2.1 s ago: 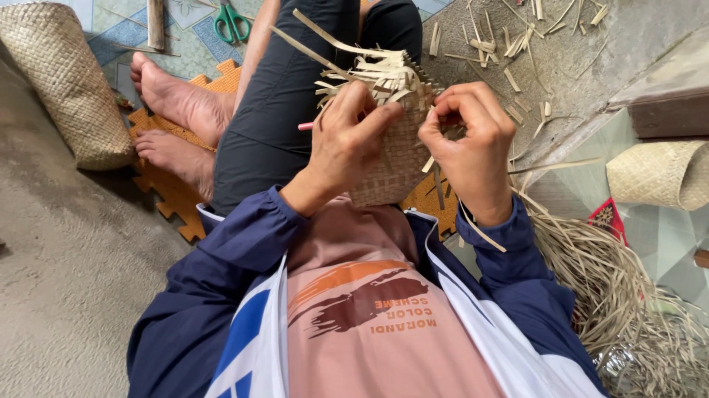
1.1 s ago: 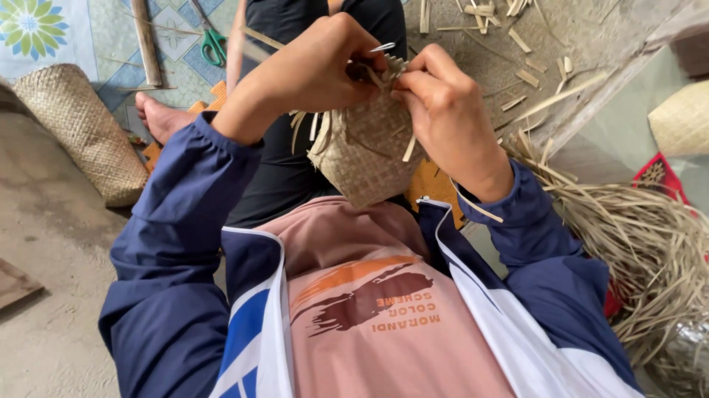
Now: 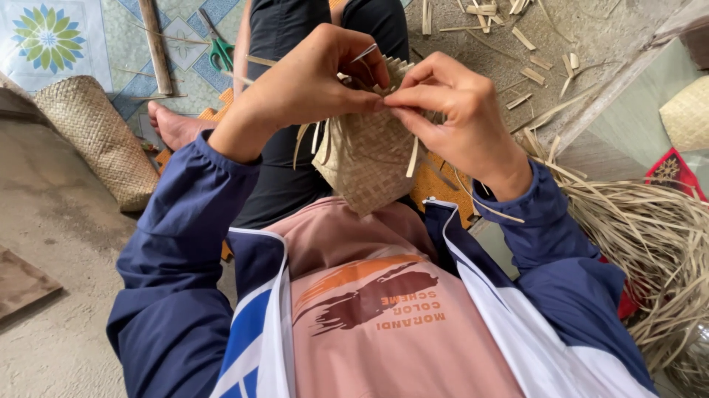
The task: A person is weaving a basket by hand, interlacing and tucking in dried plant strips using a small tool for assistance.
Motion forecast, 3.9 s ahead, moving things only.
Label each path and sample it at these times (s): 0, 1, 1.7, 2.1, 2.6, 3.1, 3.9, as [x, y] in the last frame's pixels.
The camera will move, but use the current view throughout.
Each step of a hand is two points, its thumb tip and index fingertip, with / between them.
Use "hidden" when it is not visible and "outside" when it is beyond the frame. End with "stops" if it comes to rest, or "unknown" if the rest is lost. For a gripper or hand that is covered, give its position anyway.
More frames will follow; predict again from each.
partly woven straw basket: [368, 139] [362, 141] [378, 127] [384, 119] [387, 125] [387, 135] [378, 128]
pink-handled metal weaving tool: [354, 61] [352, 61] [349, 87] [348, 93] [348, 98] [341, 105] [346, 106]
left hand: [381, 104]/[384, 91] [380, 103]/[390, 90] [374, 100]/[379, 72] [379, 103]/[378, 80] [372, 116]/[379, 89] [373, 123]/[373, 93] [370, 135]/[383, 95]
right hand: [396, 111]/[389, 102] [406, 108]/[389, 100] [395, 99]/[389, 89] [397, 103]/[394, 95] [396, 118]/[392, 112] [393, 117]/[388, 123] [398, 131]/[395, 122]

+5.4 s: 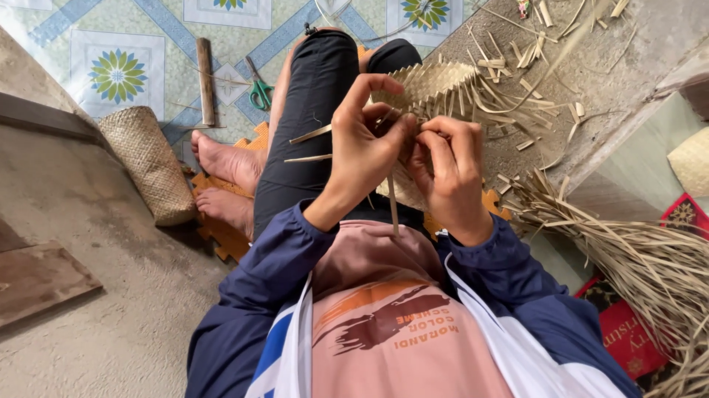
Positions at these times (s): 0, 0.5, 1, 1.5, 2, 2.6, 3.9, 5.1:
partly woven straw basket: [412, 124] [414, 109] [422, 116] [405, 157] [403, 141] [399, 130] [390, 144] [389, 147]
pink-handled metal weaving tool: [379, 122] [381, 128] [382, 134] [384, 140] [375, 129] [284, 108] [349, 158] [357, 147]
left hand: [409, 124]/[399, 92] [406, 117]/[394, 91] [408, 124]/[401, 97] [409, 153]/[405, 115] [397, 144]/[399, 133] [251, 51]/[280, 60] [374, 144]/[390, 145] [386, 135]/[396, 136]
right hand: [415, 149]/[416, 134] [405, 156]/[410, 135] [400, 158]/[405, 148] [420, 143]/[420, 142] [419, 136]/[418, 134] [443, 117]/[432, 108] [418, 135]/[416, 119] [418, 127]/[415, 127]

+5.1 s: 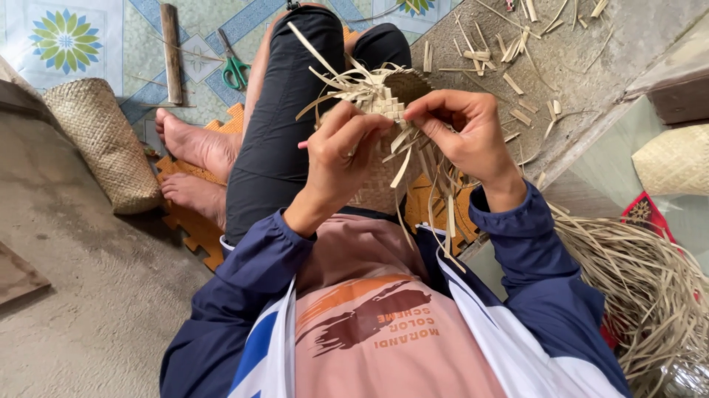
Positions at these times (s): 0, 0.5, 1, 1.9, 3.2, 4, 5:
partly woven straw basket: [382, 135] [380, 135] [385, 133] [383, 138] [365, 148] [371, 135] [374, 136]
pink-handled metal weaving tool: [349, 133] [343, 121] [352, 121] [341, 132] [402, 98] [346, 139] [348, 145]
left hand: [380, 121]/[392, 123] [382, 117]/[389, 115] [375, 137]/[395, 116] [388, 143]/[393, 122] [396, 128]/[405, 121] [353, 147]/[366, 117] [368, 145]/[379, 128]
right hand: [412, 115]/[409, 114] [410, 118]/[408, 108] [430, 125]/[430, 115] [424, 132]/[430, 120] [417, 145]/[420, 135] [411, 113]/[409, 101] [407, 110]/[410, 98]

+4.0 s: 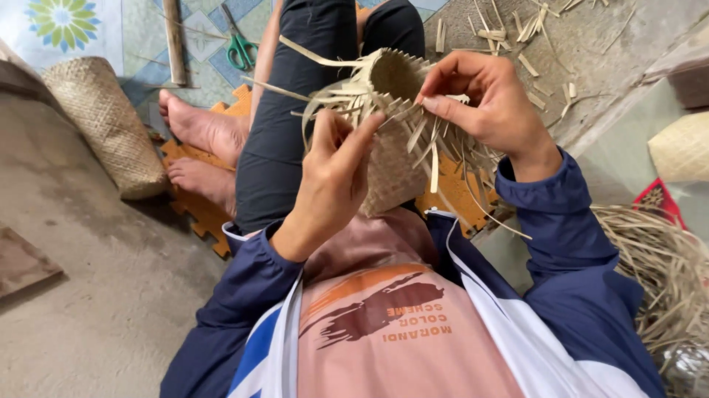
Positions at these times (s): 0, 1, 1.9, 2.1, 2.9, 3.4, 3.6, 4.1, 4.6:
partly woven straw basket: [385, 130] [387, 130] [403, 135] [412, 133] [388, 140] [376, 129] [373, 132] stops
pink-handled metal weaving tool: [360, 135] [361, 140] [379, 143] [385, 142] [367, 148] hidden hidden hidden hidden
left hand: [366, 143]/[381, 113] [381, 140]/[394, 123] [418, 115]/[424, 105] [428, 106]/[431, 99] [410, 99]/[416, 89] [366, 147]/[360, 149] [364, 156]/[365, 138] [355, 163]/[370, 139] [359, 162]/[370, 142]
right hand: [427, 106]/[425, 94] [422, 103]/[426, 91] [435, 103]/[430, 84] [436, 112]/[447, 93] [424, 120]/[421, 109] [425, 123]/[423, 115] [423, 125]/[423, 119] [431, 124]/[426, 123] [433, 128]/[427, 123]

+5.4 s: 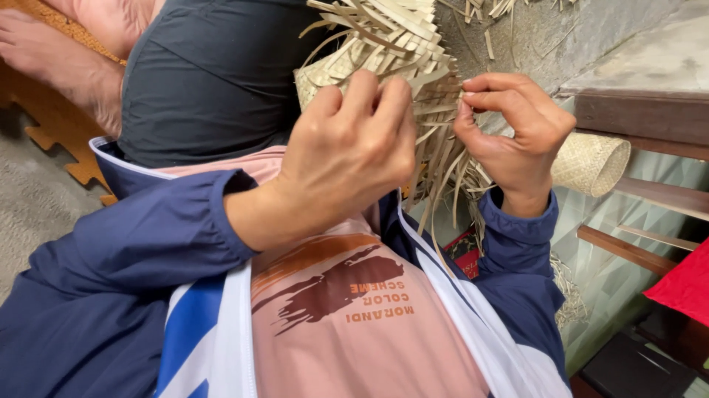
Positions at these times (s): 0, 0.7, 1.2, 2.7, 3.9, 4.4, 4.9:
partly woven straw basket: [385, 72] [393, 76] [397, 75] [394, 86] stops
pink-handled metal weaving tool: hidden hidden [359, 109] [362, 94] stops
left hand: [379, 107]/[383, 97] [387, 104]/[390, 105] [394, 95]/[399, 82] [390, 101]/[412, 91] stops
right hand: [462, 101]/[467, 97] [463, 114]/[475, 106] [457, 115]/[472, 108] [444, 103]/[462, 90] [450, 104]/[463, 89] [449, 112]/[461, 93] [455, 124]/[461, 101]

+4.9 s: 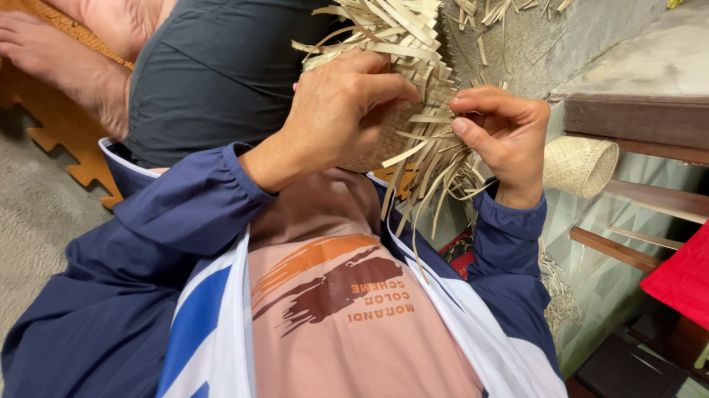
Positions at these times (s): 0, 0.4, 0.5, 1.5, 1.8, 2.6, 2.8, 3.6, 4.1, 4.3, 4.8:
partly woven straw basket: [397, 84] [397, 83] [397, 85] [404, 88] [402, 102] [411, 97] [426, 87] [446, 92] [444, 95] [443, 94] [435, 96]
pink-handled metal weaving tool: [363, 95] [366, 95] [366, 96] [363, 91] [402, 24] [432, 74] [428, 90] [423, 90] [410, 93] [410, 94] [424, 81]
left hand: [394, 108]/[411, 99] [401, 107]/[411, 103] [401, 108]/[411, 104] [408, 88]/[416, 83] [466, 85]/[481, 25] [455, 63]/[461, 50] [461, 83]/[445, 74] [467, 89]/[458, 75] [427, 87]/[465, 73] [434, 85]/[468, 68] [450, 81]/[470, 78]
right hand: [455, 126]/[461, 104] [455, 117]/[463, 105] [454, 118]/[465, 105] [456, 105]/[479, 88] [456, 110]/[476, 83] [449, 99]/[460, 87] [450, 93]/[465, 79] [471, 76]/[481, 66] [467, 84]/[482, 81] [467, 88]/[481, 84] [462, 90]/[477, 86]

